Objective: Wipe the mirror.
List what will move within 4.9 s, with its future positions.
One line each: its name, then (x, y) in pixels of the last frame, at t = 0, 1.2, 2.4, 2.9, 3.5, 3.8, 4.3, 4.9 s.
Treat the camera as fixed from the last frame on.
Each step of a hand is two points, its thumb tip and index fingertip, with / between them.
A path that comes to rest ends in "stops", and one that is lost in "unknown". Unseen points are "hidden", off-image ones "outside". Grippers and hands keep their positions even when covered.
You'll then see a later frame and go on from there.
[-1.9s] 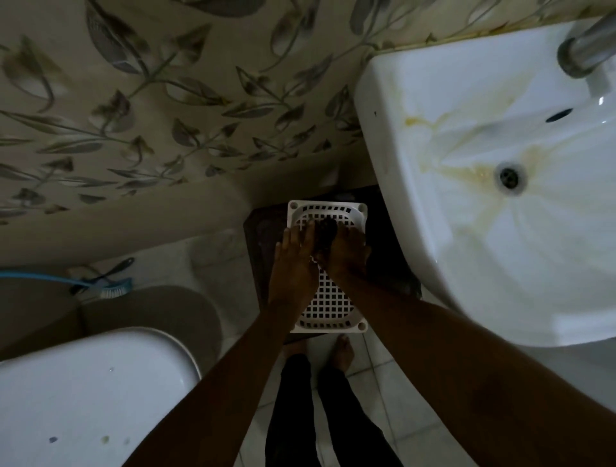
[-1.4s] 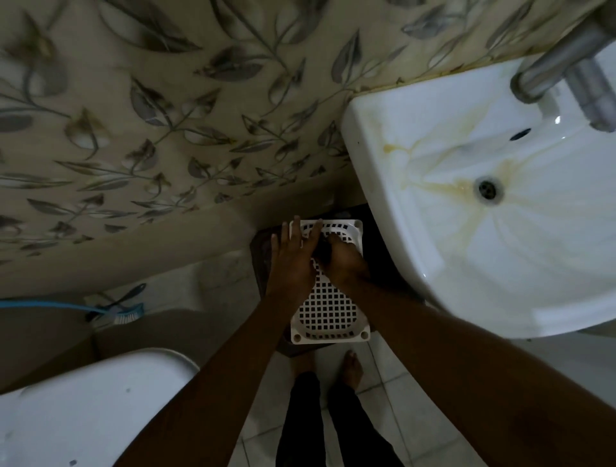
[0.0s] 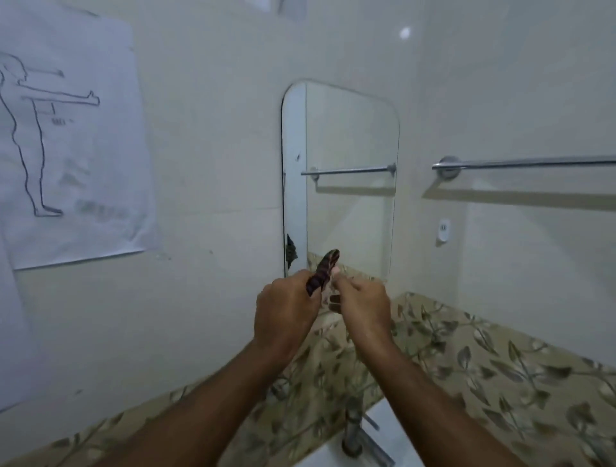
dark striped rag: (323, 271) (296, 113) (364, 126) (338, 118) (314, 141) (321, 141) (373, 156) (358, 161)
left hand: (323, 281)/(317, 282) (298, 114)/(295, 91) (322, 136)/(306, 98) (312, 122)/(301, 95) (324, 141)/(307, 106) (328, 143)/(314, 106) (336, 181)/(317, 152) (333, 183)/(314, 153)
right hand: (336, 270)/(327, 293) (300, 139)/(299, 108) (358, 139)/(373, 120) (338, 139)/(345, 113) (316, 169)/(321, 142) (315, 168)/(328, 142) (370, 170)/(383, 153) (355, 178)/(364, 157)

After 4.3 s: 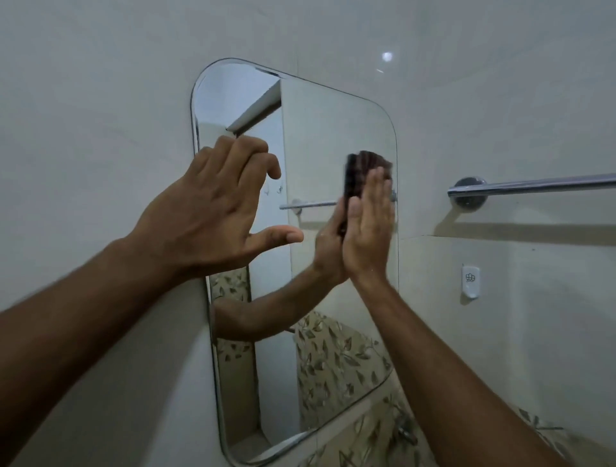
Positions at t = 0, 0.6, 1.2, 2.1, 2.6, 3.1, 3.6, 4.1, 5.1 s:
dark striped rag: (363, 178) (339, 187) (257, 210) (274, 224) (296, 240) (298, 222) (380, 223) (375, 239) (228, 356)
left hand: (297, 223)/(266, 173) (296, 225)/(263, 175) (289, 208)/(264, 167) (248, 223)/(252, 206) (280, 251)/(262, 243) (278, 254)/(261, 243) (279, 258)/(259, 241) (273, 254)/(257, 238) (262, 269)/(264, 246)
right hand: (359, 198)/(378, 172) (336, 213)/(349, 179) (221, 280)/(226, 231) (223, 276)/(244, 225) (268, 292)/(287, 246) (261, 277)/(293, 228) (374, 239)/(395, 219) (370, 257)/(390, 232) (221, 387)/(246, 326)

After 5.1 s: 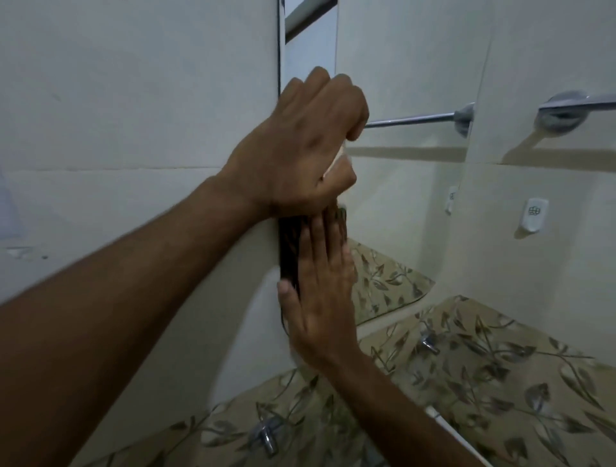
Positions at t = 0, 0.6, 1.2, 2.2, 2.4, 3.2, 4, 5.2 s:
dark striped rag: (294, 246) (381, 212) (342, 252) (437, 218) (427, 158) outside outside (393, 3)
left hand: (343, 157)/(345, 135) (340, 213)/(327, 216) (342, 213)/(324, 215) (341, 214)/(327, 221) (339, 210)/(333, 218) (274, 36)/(286, 66) (327, 26)/(318, 45) outside/(318, 16)
right hand: (287, 270)/(311, 222) (374, 242)/(395, 209) (327, 294)/(348, 253) (427, 233)/(455, 216) (411, 181)/(441, 156) outside (336, 49)/outside (380, 54)/outside

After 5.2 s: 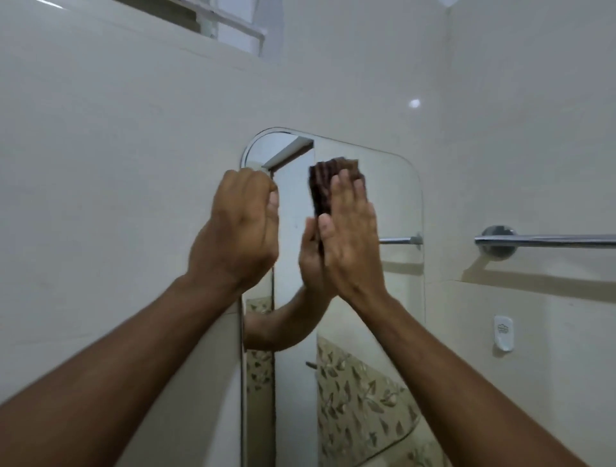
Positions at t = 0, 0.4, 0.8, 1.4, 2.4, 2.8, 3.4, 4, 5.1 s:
dark striped rag: (332, 183) (311, 229) (350, 235) (394, 242) (298, 297) (352, 290) (340, 314) (413, 314) (270, 427)
left hand: (268, 193)/(271, 202) (299, 223)/(295, 227) (313, 256)/(305, 254) (312, 264)/(311, 260) (293, 262)/(294, 265) (295, 286)/(295, 287) (300, 314)/(303, 316) (304, 318)/(300, 317) (314, 334)/(303, 328)
right hand: (326, 217)/(339, 178) (280, 284)/(286, 237) (268, 311)/(273, 266) (384, 266)/(404, 239) (248, 347)/(253, 300) (339, 316)/(364, 285) (332, 349)/(355, 314) (410, 336)/(428, 314) outside/(262, 430)

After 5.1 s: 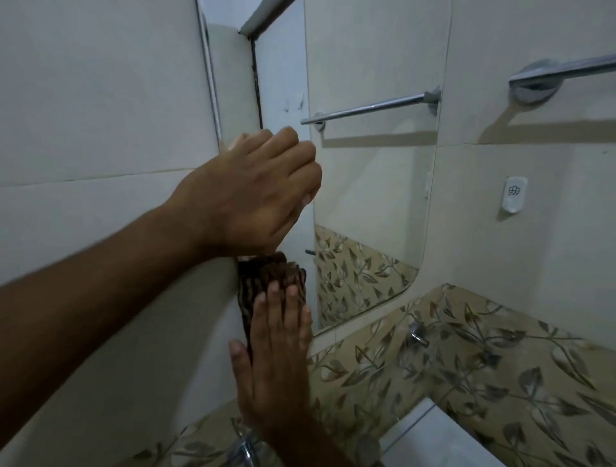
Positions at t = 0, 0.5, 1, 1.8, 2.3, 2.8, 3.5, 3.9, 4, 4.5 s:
dark striped rag: (269, 287) (394, 228) (405, 230) (375, 184) (306, 116) (254, 32) outside outside outside (435, 35)
left hand: (309, 189)/(296, 187) (308, 227)/(299, 219) (302, 220)/(295, 215) (310, 195)/(304, 199) (261, 119)/(267, 129) (245, 86)/(254, 93) (236, 45)/(242, 57) (227, 81)/(230, 85) (226, 80)/(231, 84) (226, 77)/(230, 75)
right hand: (237, 338)/(262, 289) (379, 246)/(405, 224) (401, 247)/(423, 227) (365, 217)/(389, 183) (300, 169)/(316, 113) (265, 114)/(253, 46) outside (403, 7)/outside (411, 21)/outside (425, 61)/(454, 29)

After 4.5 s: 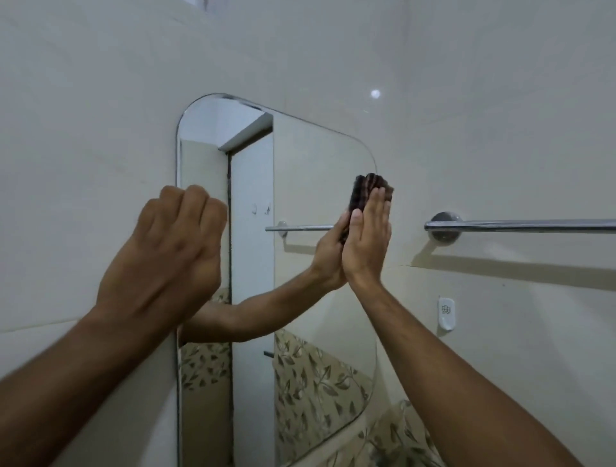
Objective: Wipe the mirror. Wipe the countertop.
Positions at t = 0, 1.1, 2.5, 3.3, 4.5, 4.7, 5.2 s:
dark striped rag: (368, 194) (261, 254) (214, 372) outside outside outside outside
left hand: (196, 227)/(200, 224) (215, 214)/(210, 216) (201, 255)/(203, 257) outside outside outside outside
right hand: (361, 210)/(381, 190) (257, 296)/(269, 252) (195, 432)/(204, 377) outside outside outside outside

